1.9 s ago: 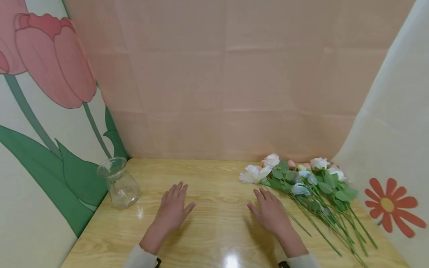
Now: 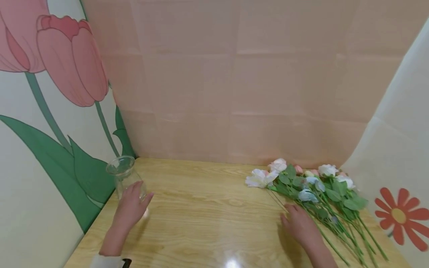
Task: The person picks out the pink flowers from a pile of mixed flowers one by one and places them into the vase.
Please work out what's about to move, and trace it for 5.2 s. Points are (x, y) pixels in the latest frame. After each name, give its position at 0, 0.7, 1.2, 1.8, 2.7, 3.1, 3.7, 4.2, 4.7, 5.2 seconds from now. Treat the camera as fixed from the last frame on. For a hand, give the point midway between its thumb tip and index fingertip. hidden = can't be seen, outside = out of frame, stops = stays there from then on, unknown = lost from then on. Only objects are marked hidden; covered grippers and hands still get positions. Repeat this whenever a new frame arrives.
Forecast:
clear glass vase: (127, 181) (127, 181) (127, 181) (128, 182) (128, 182) (128, 182) (128, 183) (128, 185) (129, 188) (130, 189)
white flower with bare stem: (261, 179) (261, 179) (261, 179) (261, 179) (260, 179) (260, 179) (260, 176) (254, 171) (250, 168) (245, 167)
left hand: (157, 188) (144, 187) (132, 185) (131, 177) (138, 171) (138, 171) (141, 172) (141, 174) (143, 176) (143, 177)
right hand: (293, 210) (296, 212) (297, 212) (300, 215) (300, 216) (301, 215) (300, 214) (290, 209) (281, 207) (272, 205)

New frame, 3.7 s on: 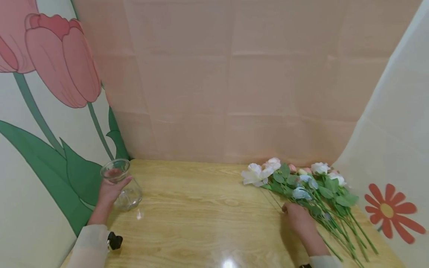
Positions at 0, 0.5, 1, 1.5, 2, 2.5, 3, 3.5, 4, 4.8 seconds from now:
clear glass vase: (123, 185) (123, 187) (124, 190) (125, 191) (126, 192) (127, 193) (127, 194) (128, 194) stops
white flower with bare stem: (255, 175) (250, 170) (246, 167) (241, 167) (235, 167) stops
left hand: (136, 174) (137, 176) (138, 177) (139, 179) (140, 180) (140, 182) (141, 182) (142, 184) stops
right hand: (295, 211) (285, 207) (276, 206) (268, 204) (258, 202) (253, 205) (245, 203) (253, 204) (271, 208) (300, 210)

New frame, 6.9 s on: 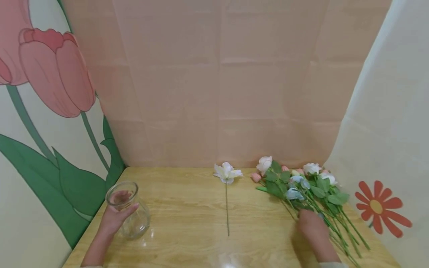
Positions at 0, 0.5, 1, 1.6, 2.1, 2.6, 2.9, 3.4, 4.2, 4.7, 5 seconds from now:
clear glass vase: (128, 210) (129, 210) (130, 212) (131, 212) (131, 212) (132, 214) (134, 215) (135, 216) (138, 218) stops
pale pink rose: (264, 165) (262, 155) (253, 155) (242, 154) (237, 160) (237, 166) stops
left hand: (143, 198) (144, 199) (145, 200) (145, 200) (145, 201) (147, 202) (149, 203) (151, 204) (154, 206) stops
right hand: (311, 222) (301, 217) (287, 216) (273, 216) (268, 219) (265, 220) (264, 220) (267, 217) (285, 213) (293, 212) (296, 211)

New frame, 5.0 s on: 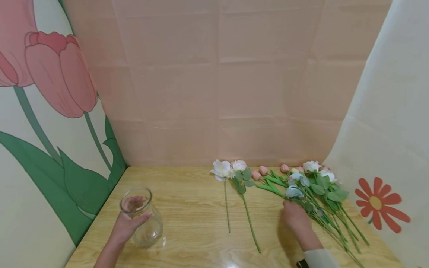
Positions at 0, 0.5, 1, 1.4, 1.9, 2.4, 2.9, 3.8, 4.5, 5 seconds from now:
clear glass vase: (141, 217) (143, 217) (143, 217) (143, 217) (144, 217) (145, 218) (146, 220) (151, 221) (153, 223) (155, 224)
pink tulip: (256, 176) (256, 176) (256, 176) (256, 176) (256, 176) (256, 176) (251, 180) (254, 152) (283, 137) (295, 139)
left hand: (157, 205) (158, 205) (159, 206) (159, 206) (159, 206) (160, 206) (162, 208) (167, 210) (169, 211) (172, 214)
right hand: (296, 208) (298, 205) (297, 201) (297, 203) (297, 202) (297, 202) (299, 202) (290, 187) (294, 182) (291, 185)

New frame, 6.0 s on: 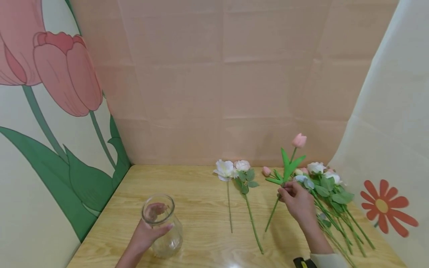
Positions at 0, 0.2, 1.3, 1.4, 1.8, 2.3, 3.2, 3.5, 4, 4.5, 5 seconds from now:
clear glass vase: (162, 226) (163, 226) (164, 227) (164, 227) (164, 228) (167, 230) (173, 233) (175, 234) (179, 236) (181, 237) (184, 237)
pink tulip: (300, 141) (300, 141) (300, 140) (300, 140) (299, 140) (299, 139) (298, 136) (297, 135) (297, 133) (298, 132) (299, 128)
left hand: (179, 215) (179, 216) (180, 217) (180, 217) (181, 218) (184, 219) (191, 223) (193, 224) (195, 225) (198, 226) (201, 227)
right hand: (291, 187) (291, 187) (289, 187) (289, 187) (289, 187) (288, 186) (285, 186) (283, 185) (281, 185) (279, 183) (277, 180)

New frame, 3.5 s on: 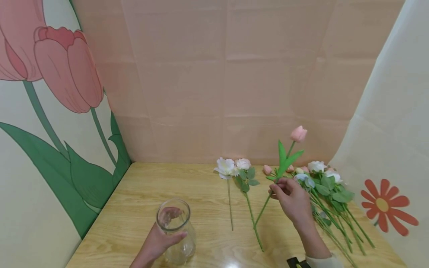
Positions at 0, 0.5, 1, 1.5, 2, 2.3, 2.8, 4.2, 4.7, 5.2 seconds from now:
clear glass vase: (176, 232) (180, 233) (182, 234) (185, 235) (188, 236) (192, 238) (194, 238) (198, 238) stops
pink tulip: (299, 134) (299, 132) (300, 130) (301, 127) (301, 123) (299, 121) (297, 117) (275, 112) (261, 116) (237, 125)
left hand: (194, 222) (197, 223) (199, 224) (202, 225) (206, 227) (209, 229) (212, 230) (216, 228) stops
right hand: (284, 184) (282, 184) (280, 182) (278, 179) (276, 176) (272, 175) (267, 173) (248, 173) (239, 178) (227, 188)

